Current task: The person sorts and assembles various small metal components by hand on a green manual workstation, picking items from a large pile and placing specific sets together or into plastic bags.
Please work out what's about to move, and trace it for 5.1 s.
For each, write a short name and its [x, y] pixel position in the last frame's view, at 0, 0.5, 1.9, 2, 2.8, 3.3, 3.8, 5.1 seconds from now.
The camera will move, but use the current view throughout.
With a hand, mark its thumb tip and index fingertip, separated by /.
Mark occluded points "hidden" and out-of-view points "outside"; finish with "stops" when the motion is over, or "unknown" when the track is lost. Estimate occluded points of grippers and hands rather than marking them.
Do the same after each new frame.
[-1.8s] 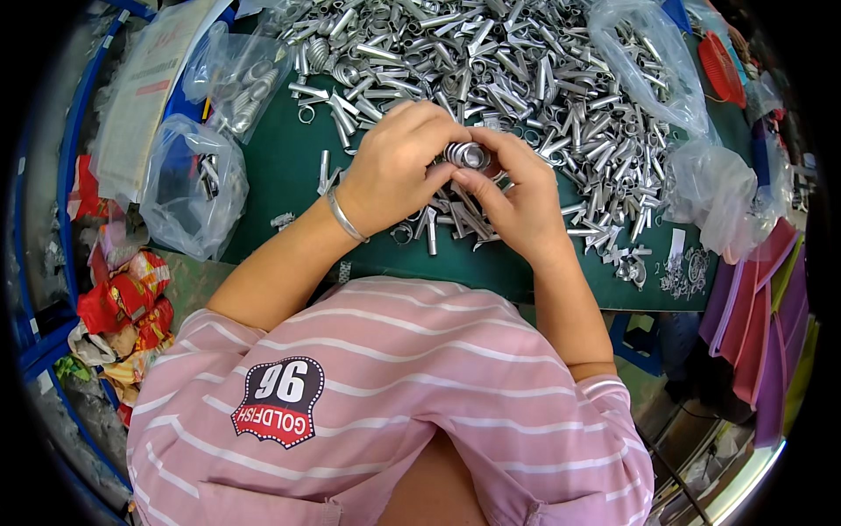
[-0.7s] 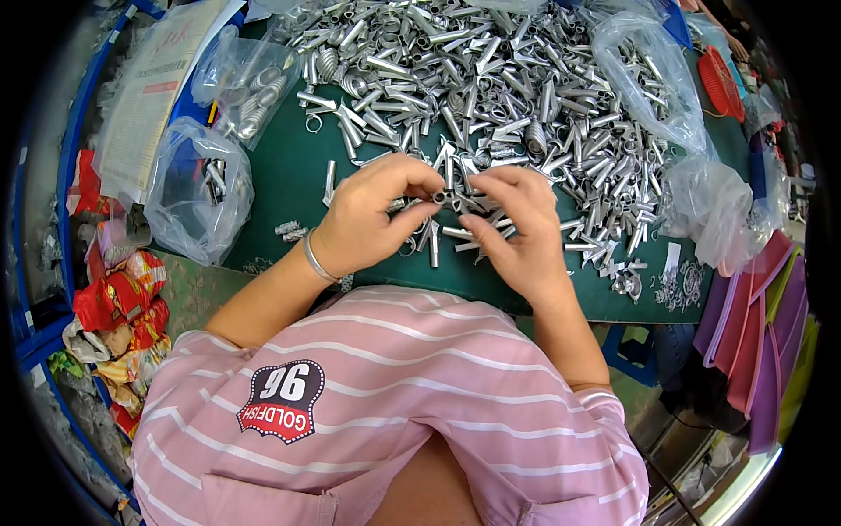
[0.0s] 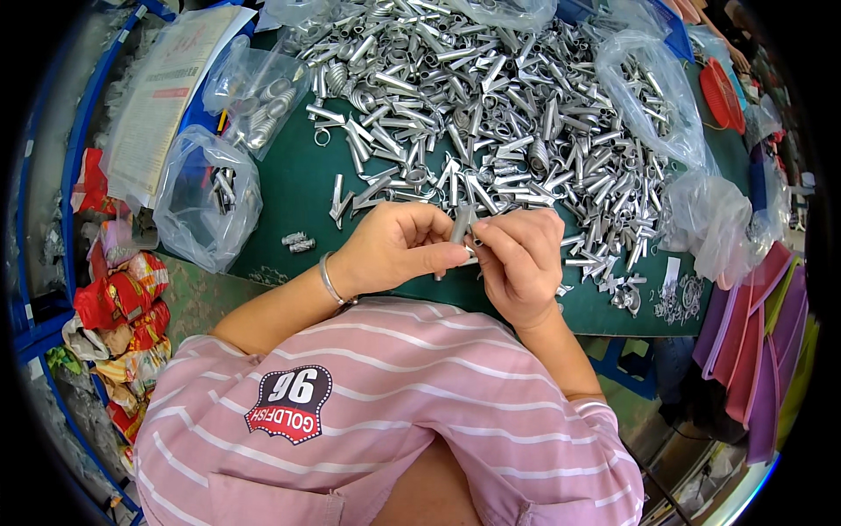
Y-shaped metal nozzle: [463, 227] [482, 197] hidden hidden hidden hidden hidden hidden
Y-shaped metal nozzle: hidden hidden hidden hidden [375, 193] [386, 233] [411, 242] [234, 178]
left hand: [455, 250]/[461, 245] [429, 202]/[436, 182] [298, 237]/[291, 215] [315, 241]/[303, 211] [318, 235]/[316, 223] [376, 241]/[374, 225] [386, 239]/[377, 222] [235, 204]/[216, 198]
right hand: [478, 243]/[483, 227] [496, 209]/[505, 196] [322, 234]/[317, 229] [330, 224]/[321, 212] [391, 203]/[378, 178] [415, 241]/[418, 222] [417, 255]/[418, 233] [453, 228]/[446, 218]

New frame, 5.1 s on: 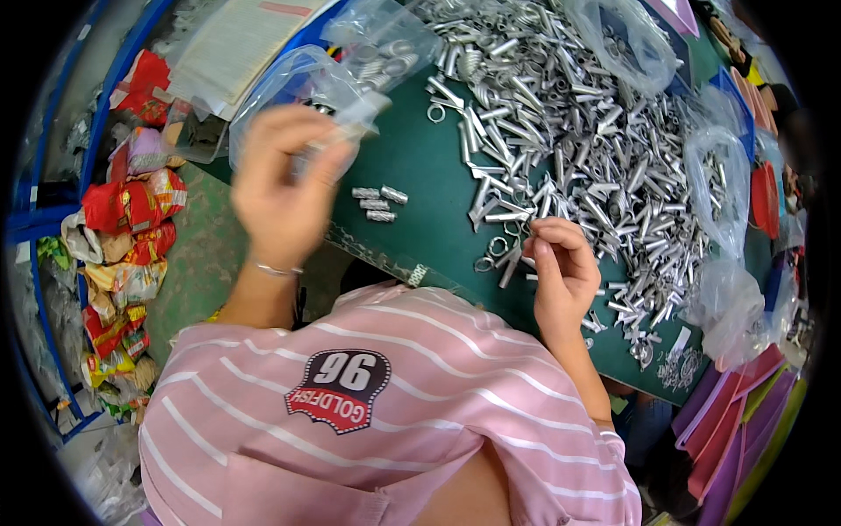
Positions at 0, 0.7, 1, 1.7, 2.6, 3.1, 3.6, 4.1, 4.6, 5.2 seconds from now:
Y-shaped metal nozzle: hidden [480, 190] [510, 237] [529, 231] [538, 273] [558, 262] [560, 263] [563, 265] [547, 256] [556, 262]
left hand: [346, 146]/[330, 132] [483, 207]/[470, 187] [498, 236]/[501, 223] [516, 242]/[516, 233] [532, 281]/[551, 265] [529, 250]/[540, 238] [532, 262]/[536, 248] [538, 236]/[542, 235] [544, 253]/[560, 217] [522, 254]/[539, 250]
right hand: [540, 243]/[540, 233] [535, 255]/[532, 247] [509, 253]/[525, 225] [543, 250]/[554, 230] [524, 268]/[535, 238] [554, 278]/[583, 265] [571, 277]/[590, 270] [561, 287]/[602, 282] [567, 256]/[545, 241] [550, 266]/[561, 254]

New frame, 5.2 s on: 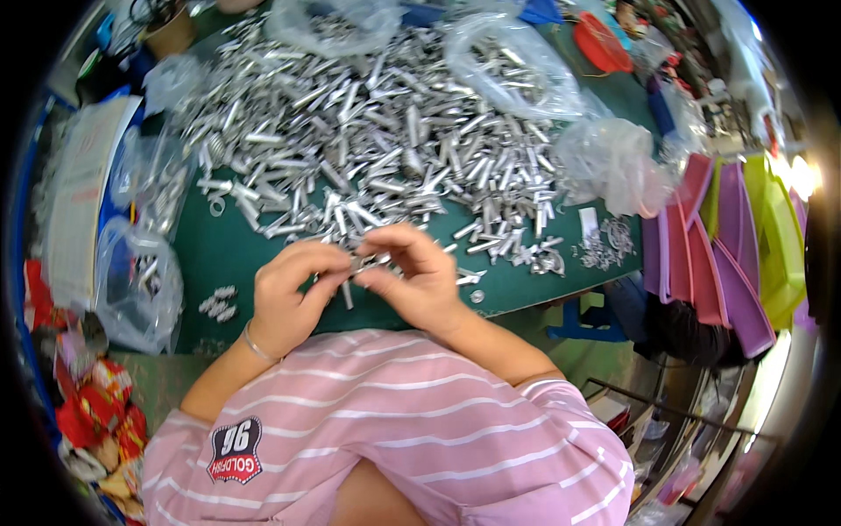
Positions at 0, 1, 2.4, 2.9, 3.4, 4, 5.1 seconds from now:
Y-shaped metal nozzle: hidden hidden [409, 255] [409, 267] [387, 255] [405, 279] hidden
large clear plastic bag: [513, 66] [511, 27] [514, 65] stops
left hand: [336, 275]/[343, 264] [301, 257]/[301, 249] [393, 271]/[390, 270] [387, 274]/[385, 259] [377, 262]/[361, 220] [379, 275]/[412, 257] [364, 271]/[381, 262]
right hand: [364, 269]/[366, 253] [543, 45]/[546, 47] [427, 262]/[429, 254] [414, 279]/[433, 253] [417, 268]/[417, 258] [413, 241]/[388, 233] [452, 258]/[444, 238]

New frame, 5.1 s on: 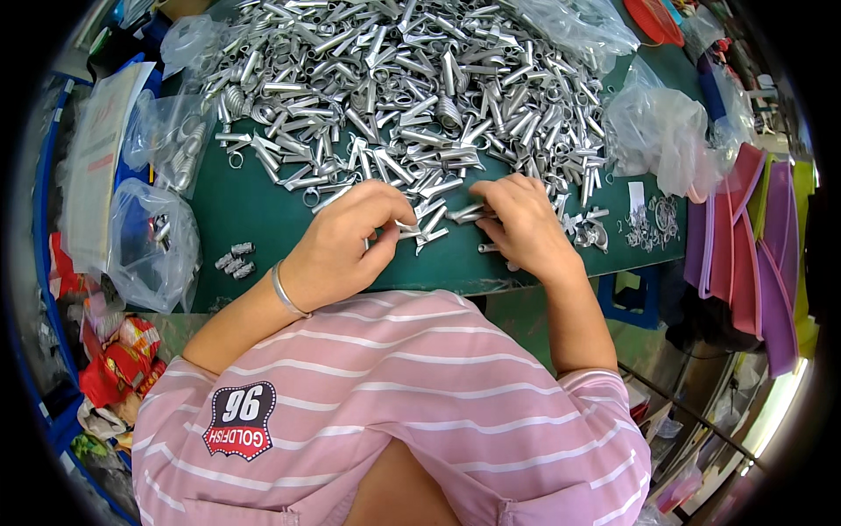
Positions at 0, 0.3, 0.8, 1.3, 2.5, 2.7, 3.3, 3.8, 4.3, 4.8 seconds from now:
Y-shaped metal nozzle: [468, 213] [446, 225] [414, 223] [396, 201] [420, 231] [426, 235] [429, 233] [434, 226] [439, 216] [419, 226]
left hand: [389, 229]/[407, 220] [408, 239]/[417, 210] [395, 207]/[398, 221] [392, 213]/[389, 195] [407, 242]/[405, 235] [407, 237]/[409, 238] [410, 246]/[416, 244] [408, 232]/[413, 212] [401, 222]/[405, 198] [402, 218]/[407, 200]
right hand: [488, 220]/[481, 197] [458, 232]/[457, 204] [421, 230]/[435, 208] [428, 220]/[421, 202] [438, 223]/[447, 209] [437, 222]/[445, 210] [437, 220]/[442, 202] [454, 221]/[459, 193] [428, 230]/[433, 209] [430, 228]/[431, 202]

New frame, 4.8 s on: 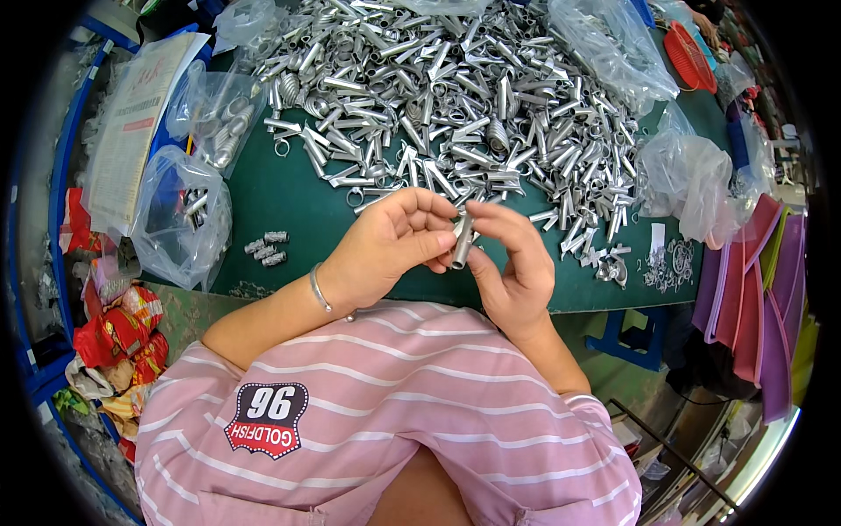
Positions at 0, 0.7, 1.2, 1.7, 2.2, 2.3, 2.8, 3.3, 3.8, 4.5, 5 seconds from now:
Y-shaped metal nozzle: [463, 241] [459, 242] [462, 262] [476, 268] [493, 284] [499, 286] [534, 299] [553, 295] [539, 294] [495, 306] [465, 275]
left hand: [448, 230]/[453, 214] [447, 242]/[443, 204] [456, 273]/[456, 246] [460, 285]/[462, 276] [480, 286]/[481, 289] [486, 288]/[488, 290] [525, 300]/[522, 304] [543, 291]/[542, 300] [529, 301]/[534, 278] [496, 308]/[506, 276] [458, 275]/[456, 239]
right hand: [471, 244]/[479, 220] [447, 274]/[470, 245] [476, 279]/[491, 265] [488, 267]/[494, 246] [505, 272]/[502, 253] [511, 275]/[508, 257] [542, 286]/[543, 271] [561, 282]/[557, 267] [565, 286]/[552, 275] [739, 403]/[743, 406] [655, 308]/[664, 301]

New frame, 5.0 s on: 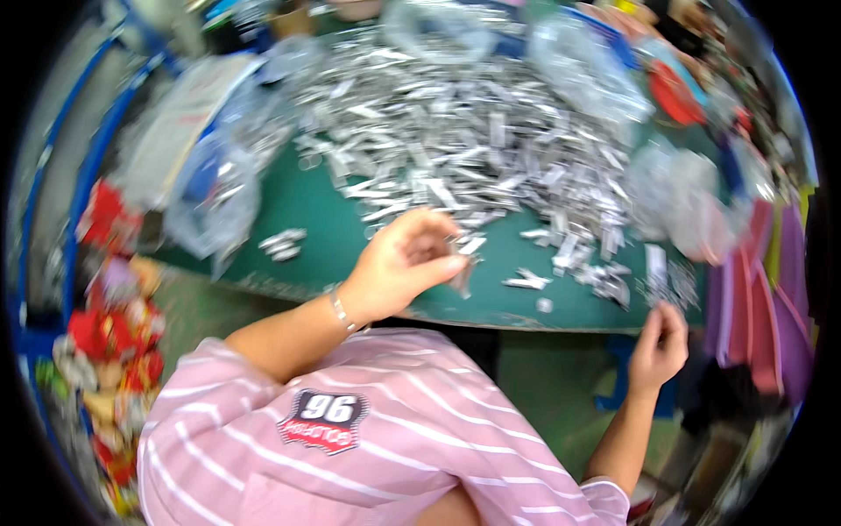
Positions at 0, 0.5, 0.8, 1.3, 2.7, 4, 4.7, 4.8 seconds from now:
Y-shaped metal nozzle: hidden hidden hidden hidden [465, 274] [472, 286] [468, 305] [457, 294]
left hand: [454, 267]/[452, 233] [197, 197]/[186, 182] [216, 193]/[211, 178] [270, 181]/[269, 173] [429, 275]/[434, 259] [444, 280]/[455, 268] [449, 280]/[461, 276] [446, 276]/[452, 253]
right hand: [659, 312]/[666, 301] [722, 474]/[682, 478] [711, 464]/[689, 467] [674, 432]/[687, 424] [464, 286]/[481, 259] [469, 298]/[487, 276] [463, 309]/[472, 291] [457, 308]/[467, 291]

